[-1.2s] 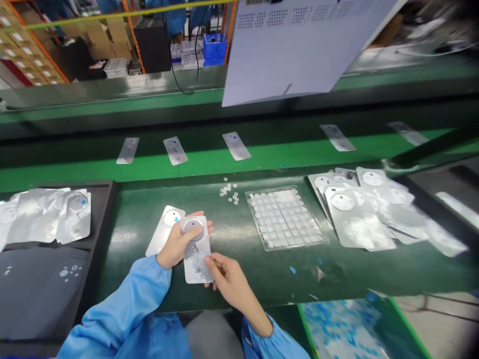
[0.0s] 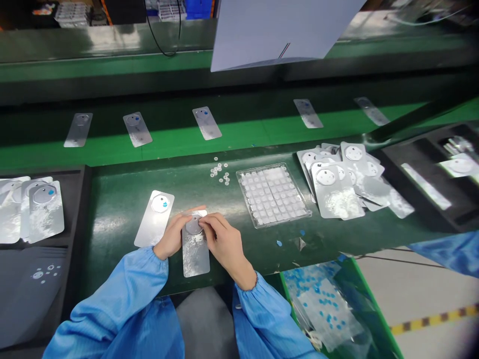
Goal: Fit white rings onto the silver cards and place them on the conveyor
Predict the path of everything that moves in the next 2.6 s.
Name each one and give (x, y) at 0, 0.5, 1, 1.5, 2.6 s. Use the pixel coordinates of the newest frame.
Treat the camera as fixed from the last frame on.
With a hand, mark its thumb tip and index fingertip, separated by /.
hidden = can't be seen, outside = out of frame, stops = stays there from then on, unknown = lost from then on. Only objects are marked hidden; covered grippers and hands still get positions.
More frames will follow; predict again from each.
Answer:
right hand: (204, 223)/(197, 224) (221, 226)/(214, 225) (207, 225)/(200, 227) (215, 226)/(209, 226) (351, 273)/(337, 284)

